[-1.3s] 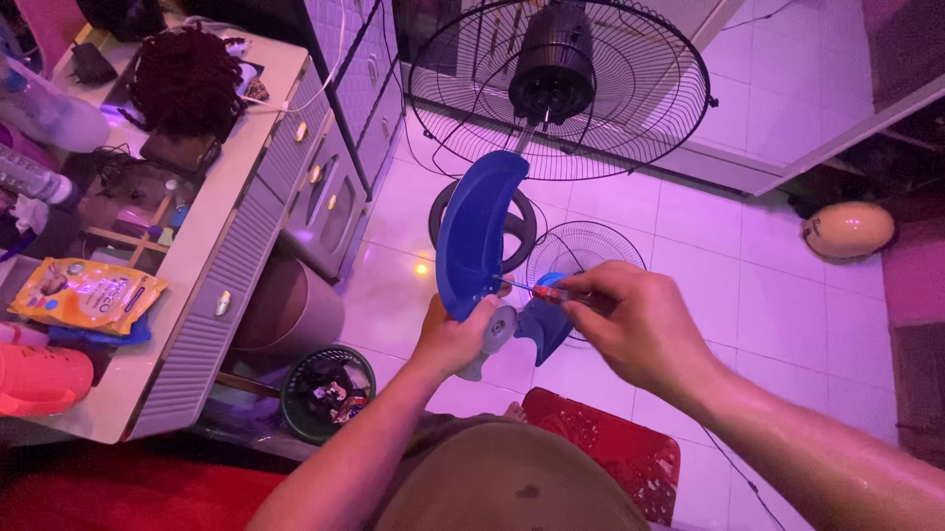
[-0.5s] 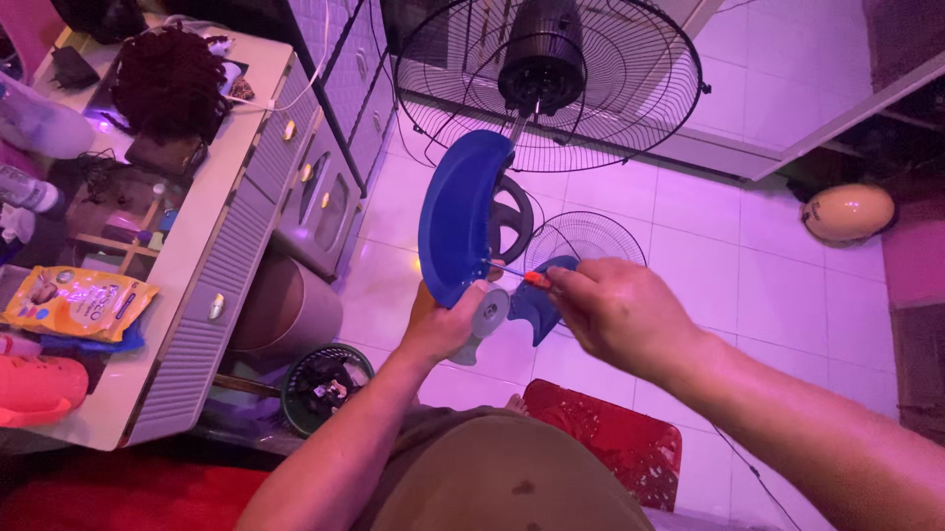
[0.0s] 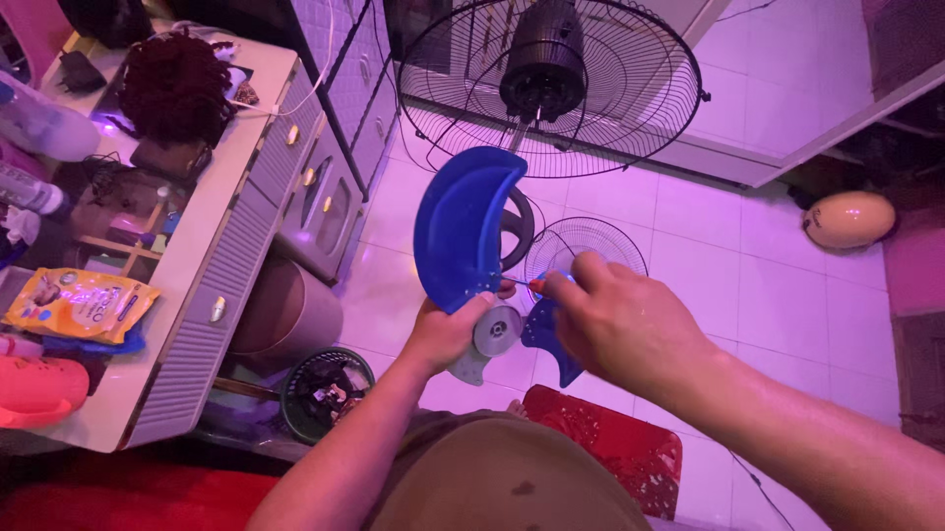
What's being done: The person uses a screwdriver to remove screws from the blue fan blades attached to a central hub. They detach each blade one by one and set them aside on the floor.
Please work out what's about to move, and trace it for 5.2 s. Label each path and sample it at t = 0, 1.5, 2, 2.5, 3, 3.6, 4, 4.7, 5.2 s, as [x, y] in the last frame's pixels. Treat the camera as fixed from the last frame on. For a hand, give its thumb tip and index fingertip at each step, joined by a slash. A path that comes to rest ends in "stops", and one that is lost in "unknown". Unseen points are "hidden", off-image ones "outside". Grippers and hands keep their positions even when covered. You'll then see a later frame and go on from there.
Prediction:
left hand: [489, 295]/[505, 285] [497, 292]/[512, 283] [496, 295]/[511, 280] [496, 302]/[506, 272] [497, 304]/[507, 277] [496, 303]/[505, 280] [495, 297]/[507, 277] [495, 294]/[506, 266] [493, 293]/[504, 266]
right hand: [571, 320]/[554, 286] [568, 307]/[577, 293] [577, 319]/[553, 293] [566, 301]/[580, 301] [580, 318]/[549, 287] [575, 320]/[555, 292] [561, 333]/[541, 287] [589, 317]/[565, 282] [585, 313]/[561, 283]

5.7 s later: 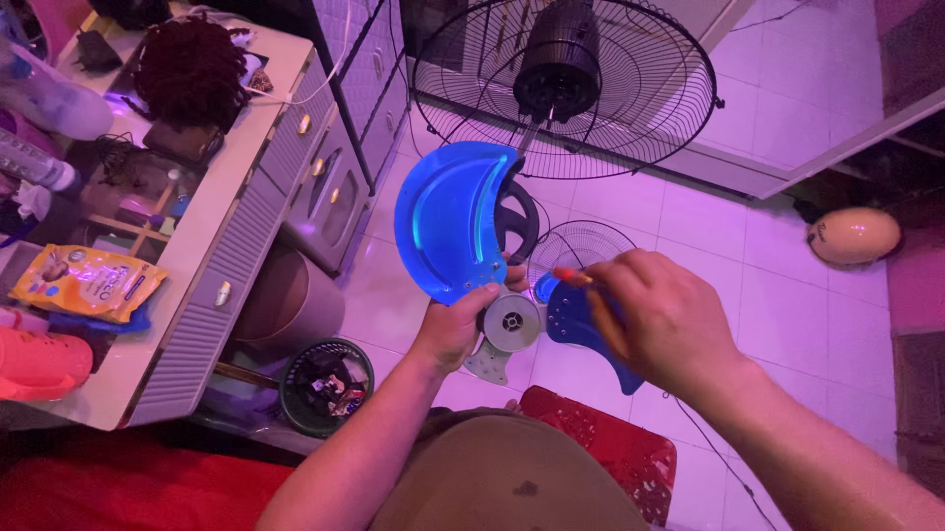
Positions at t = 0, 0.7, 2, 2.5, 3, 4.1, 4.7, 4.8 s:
blue fan blade assembly with grey hub: [508, 291] [513, 295] [503, 261] [526, 262] [529, 264] [509, 284] stops
red-handled screwdriver: [569, 276] [498, 260] [577, 294] [504, 306] [507, 307] [536, 288] [525, 282] [521, 280]
left hand: [491, 283]/[505, 258] [502, 292]/[511, 272] [474, 268]/[504, 253] [480, 261]/[519, 251] [487, 264]/[528, 256] [494, 290]/[516, 269] [502, 292]/[520, 271] [502, 293]/[520, 273]
right hand: [595, 299]/[598, 278] [511, 273]/[523, 270] [565, 316]/[566, 310] [515, 323]/[512, 306] [519, 326]/[514, 308] [561, 307]/[552, 280] [559, 298]/[528, 278] [543, 294]/[524, 272]

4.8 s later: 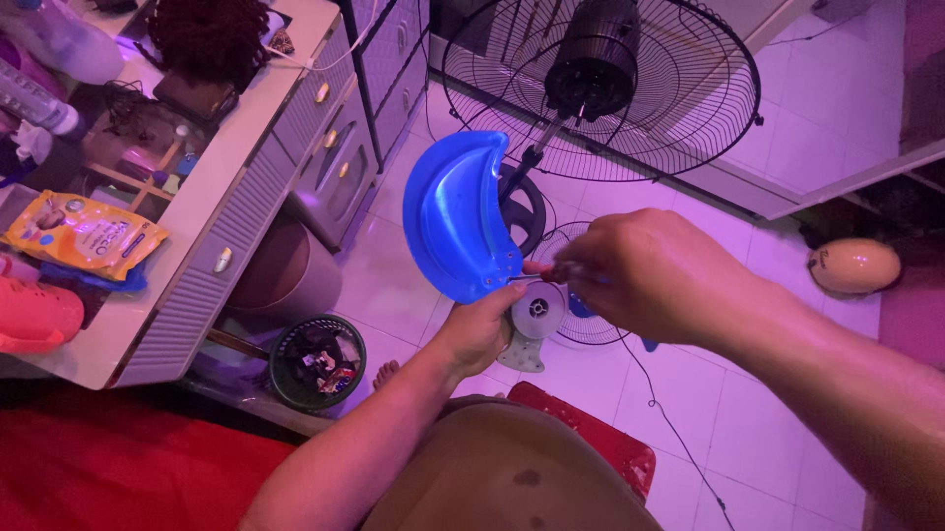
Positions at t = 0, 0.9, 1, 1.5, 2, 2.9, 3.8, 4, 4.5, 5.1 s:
blue fan blade assembly with grey hub: [529, 277] [536, 288] [534, 286] [532, 296] [531, 286] [535, 285] [542, 296] [540, 289] [543, 296] [535, 284]
left hand: [522, 285]/[542, 267] [528, 294]/[541, 278] [527, 290]/[542, 276] [530, 300]/[546, 286] [525, 290]/[541, 277] [527, 287]/[542, 272] [534, 295]/[551, 282] [528, 289]/[548, 278] [534, 296]/[554, 284] [525, 279]/[543, 263]
right hand: [576, 290]/[557, 266] [574, 299]/[562, 283] [559, 293]/[584, 287] [576, 314]/[559, 295] [563, 285]/[610, 293] [552, 281]/[558, 259] [576, 317]/[568, 300] [565, 303]/[561, 271] [578, 298]/[580, 281] [554, 282]/[559, 253]

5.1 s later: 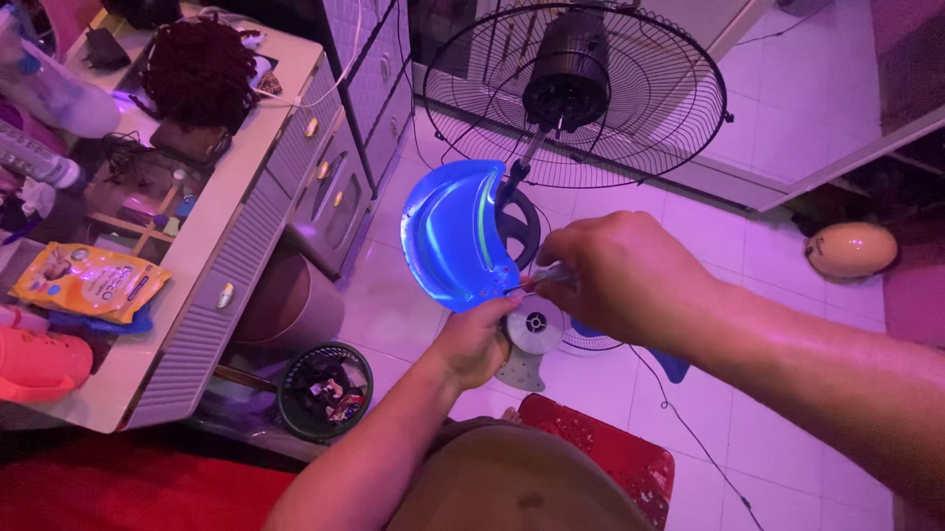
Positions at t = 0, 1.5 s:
right hand: [543, 295]/[547, 266] [559, 261]/[568, 239]

